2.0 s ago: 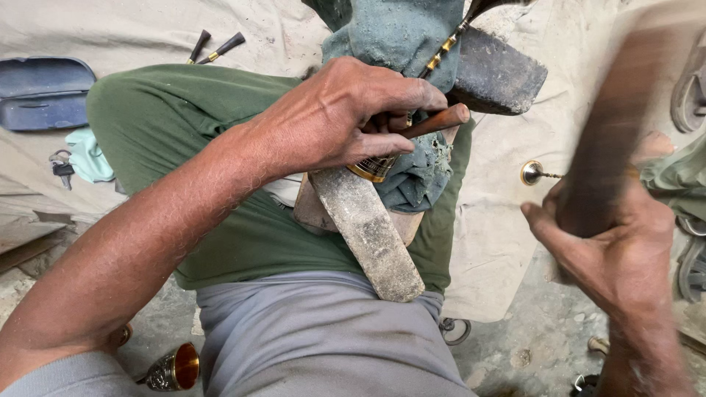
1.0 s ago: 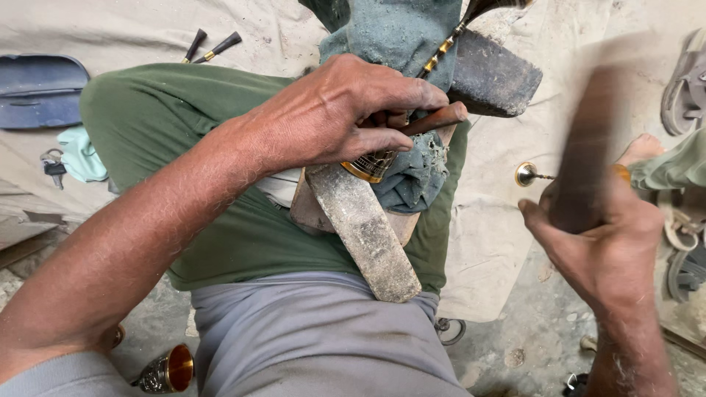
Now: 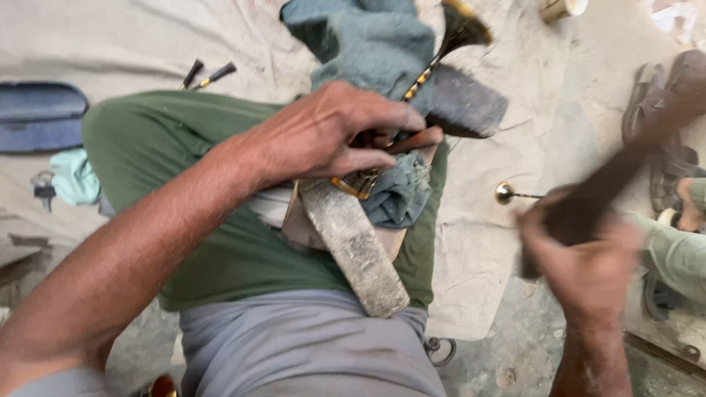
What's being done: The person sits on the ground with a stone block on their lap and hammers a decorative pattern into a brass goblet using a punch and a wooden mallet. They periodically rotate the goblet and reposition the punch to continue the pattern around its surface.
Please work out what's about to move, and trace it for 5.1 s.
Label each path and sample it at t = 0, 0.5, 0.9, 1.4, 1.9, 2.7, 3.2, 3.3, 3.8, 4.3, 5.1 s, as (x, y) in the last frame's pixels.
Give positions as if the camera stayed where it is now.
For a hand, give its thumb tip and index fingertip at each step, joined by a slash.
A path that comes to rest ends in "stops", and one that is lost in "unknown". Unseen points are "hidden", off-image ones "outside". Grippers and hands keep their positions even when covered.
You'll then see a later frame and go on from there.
wooden mallet stick: (612, 176) (422, 230) (422, 230) (422, 230) (422, 230) (422, 230) (422, 230) (422, 230) (423, 213) (497, 229) (559, 240)
wooden-handled punch: (410, 143) (412, 249) (413, 324) (418, 297) (431, 279) hidden hidden hidden hidden (324, 126) (404, 151)
smooth dark goblet with gold rim: (538, 197) (538, 197) (538, 197) (567, 200) (593, 204) (374, 145) outside outside (11, 209) (29, 196) (29, 196)
left hand: (386, 167)/(415, 125) (395, 382)/(422, 360) (403, 345)/(417, 315) (412, 326)/(422, 283) (425, 315)/(441, 272) (306, 195)/(307, 180) outside outside (42, 203)/(17, 195) (341, 166)/(342, 137) (388, 177)/(413, 138)
right hand: (515, 219)/(527, 216) (432, 233)/(461, 203) (670, 188)/(565, 123) (565, 197)/(632, 186) (597, 205)/(608, 214) (457, 194)/(472, 147) (420, 248)/(434, 217) (407, 254)/(422, 226) (404, 257)/(421, 225) (471, 271)/(499, 232) (477, 249)/(526, 200)

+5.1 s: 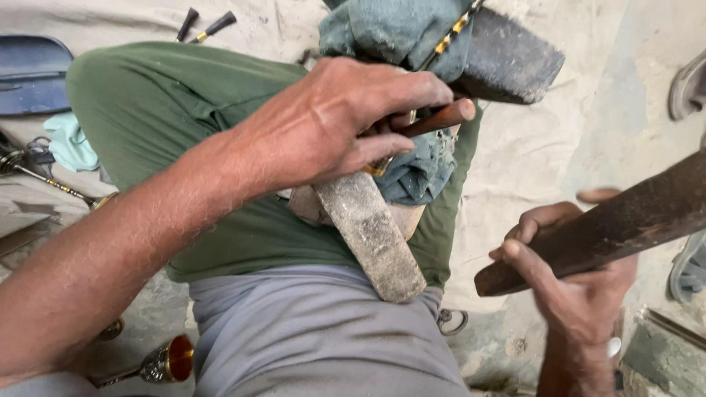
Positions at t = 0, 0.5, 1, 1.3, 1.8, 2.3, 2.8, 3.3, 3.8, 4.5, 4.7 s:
wooden mallet stick: (612, 232) (542, 180) (549, 181) (616, 176) (537, 178) (622, 186) (607, 176) (642, 206) (644, 254) (654, 191) (594, 175)
left hand: (410, 154)/(445, 105) (410, 155)/(461, 113) (412, 154)/(460, 107) (410, 155)/(460, 116) (411, 150)/(457, 117) (412, 154)/(462, 118) (412, 154)/(459, 118) (406, 157)/(456, 114) (413, 147)/(441, 104) (413, 158)/(455, 114) (413, 156)/(454, 112)
right hand: (511, 239)/(578, 184) (517, 248)/(578, 180) (528, 246)/(585, 188) (529, 230)/(577, 196) (526, 244)/(566, 195) (532, 217)/(574, 189) (535, 216)/(578, 198) (548, 213)/(614, 173) (605, 228)/(643, 197) (536, 223)/(559, 217) (526, 232)/(550, 224)

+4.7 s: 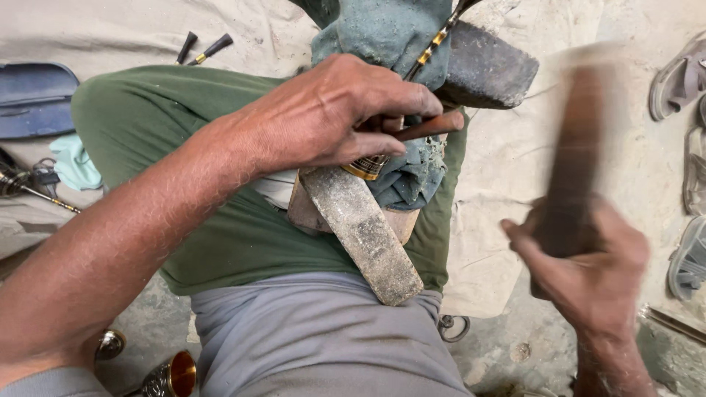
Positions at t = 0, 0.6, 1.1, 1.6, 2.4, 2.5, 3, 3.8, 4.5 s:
wooden mallet stick: (574, 171) (566, 173) (557, 168) (621, 221) (459, 128) (445, 130) (536, 149) (608, 241) (586, 116)
wooden-handled punch: (424, 128) (419, 130) (426, 137) (424, 141) (305, 115) (302, 121) (360, 273) (388, 109) (387, 115)
left hand: (402, 158)/(437, 116) (403, 154)/(440, 111) (409, 159)/(425, 125) (407, 156)/(426, 127) (317, 128)/(333, 98) (317, 134)/(330, 109) (372, 263)/(398, 246) (377, 144)/(396, 89) (376, 147)/(392, 84)
right hand: (513, 227)/(536, 218) (510, 234)/(542, 218) (517, 239)/(544, 231) (538, 229)/(559, 225) (425, 193)/(430, 143) (414, 198)/(420, 149) (439, 257)/(442, 204) (554, 263)/(584, 197) (580, 185)/(595, 150)

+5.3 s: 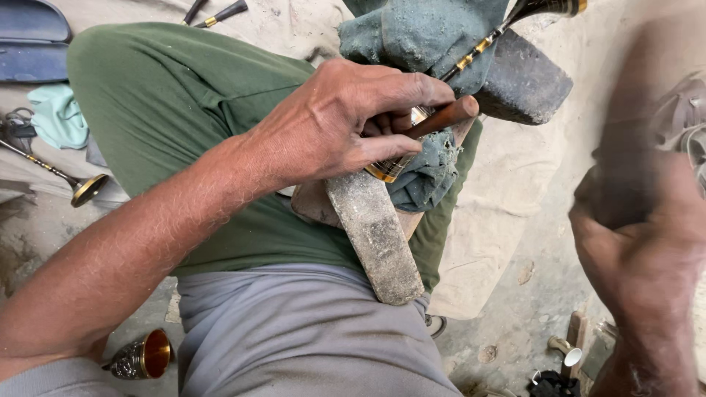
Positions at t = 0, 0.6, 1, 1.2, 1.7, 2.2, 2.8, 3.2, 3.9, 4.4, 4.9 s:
wooden mallet stick: (631, 138) (625, 133) (575, 146) (629, 146) (615, 160) (613, 152) (617, 159) (631, 179) (564, 161) (632, 168) (556, 162)
wooden-handled punch: (437, 120) (435, 118) (442, 124) (450, 125) (457, 134) (456, 137) stops
left hand: (413, 152)/(448, 93) (411, 152)/(449, 90) (423, 153)/(463, 96) (429, 157)/(466, 106) (434, 160)/(466, 113) (431, 161)/(470, 113) (430, 162)/(466, 118) (430, 159)/(471, 114) (427, 154)/(471, 112) (428, 159)/(475, 116) (429, 160)/(472, 117)
right hand: (587, 191)/(613, 177) (585, 187)/(608, 176) (570, 202)/(595, 167) (573, 211)/(597, 193) (573, 202)/(594, 192) (563, 197)/(585, 184) (567, 196)/(578, 177) (565, 197)/(577, 186) (563, 199)/(571, 187) (563, 198)/(581, 188) (562, 202)/(575, 187)

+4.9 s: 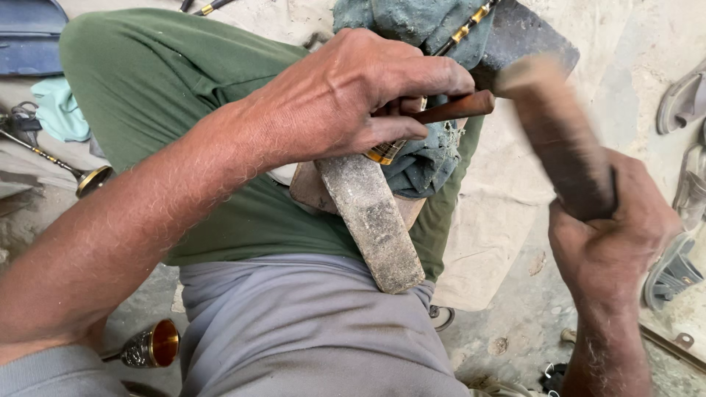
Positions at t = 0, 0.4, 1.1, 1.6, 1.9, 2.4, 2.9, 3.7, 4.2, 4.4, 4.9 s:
wooden mallet stick: (563, 138) (613, 133) (648, 193) (576, 126) (671, 196) (655, 199) (664, 183) (572, 145) (641, 208) (569, 135) (618, 157)
wooden-handled punch: (448, 110) (450, 110) (451, 108) (451, 106) (456, 107) (459, 110) (456, 116) (459, 121) (457, 123) (461, 111) (446, 44)
left hand: (424, 136)/(467, 86) (424, 134)/(463, 87) (433, 134)/(468, 84) (434, 133)/(458, 89) (432, 135)/(462, 86) (429, 136)/(463, 92) (432, 140)/(474, 94) (430, 142)/(479, 101) (432, 144)/(480, 108) (438, 132)/(480, 92) (423, 88)/(448, 19)
right hand: (569, 181)/(583, 163) (568, 185)/(582, 171) (571, 198)/(617, 174) (608, 208)/(626, 189) (598, 190)/(644, 158) (594, 191)/(619, 168) (583, 186)/(616, 163) (560, 194)/(583, 182) (560, 189)/(585, 174) (523, 184)/(546, 165) (555, 192)/(580, 161)

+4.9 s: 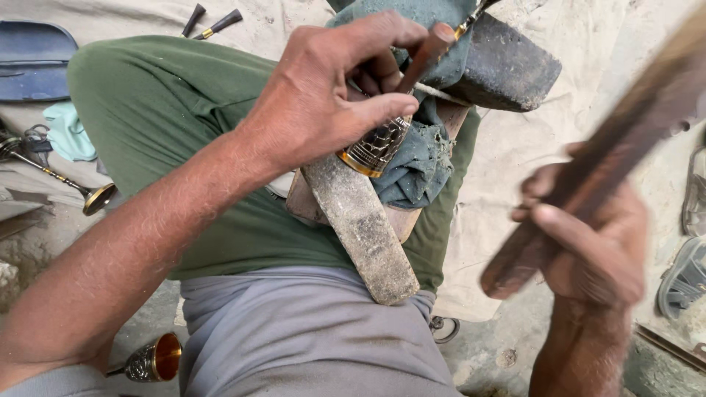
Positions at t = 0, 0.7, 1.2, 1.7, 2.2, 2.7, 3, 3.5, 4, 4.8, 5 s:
wooden mallet stick: (601, 165) (647, 85) (658, 84) (589, 78) (611, 68) (627, 62) (554, 70) (619, 59) (561, 110) (569, 120) (566, 119)
wooden-handled punch: (421, 63) (432, 61) (437, 67) (435, 66) (435, 68) (435, 70) (434, 70) stops
left hand: (403, 104)/(421, 40) (418, 104)/(430, 31) (421, 108)/(443, 36) (420, 109)/(442, 35) (421, 109)/(448, 32) (416, 108)/(446, 38) (414, 101)/(450, 37) (416, 114)/(452, 45) (417, 116)/(451, 47) (412, 111)/(450, 40) (414, 111)/(454, 40)
right hand: (541, 200)/(565, 169) (586, 168)/(599, 174) (596, 158)/(607, 115) (591, 167)/(618, 98) (576, 165)/(611, 93) (540, 130)/(575, 51) (554, 136)/(588, 95) (539, 134)/(580, 97) (593, 158)/(609, 152) (559, 195)/(580, 154) (557, 188)/(582, 156)

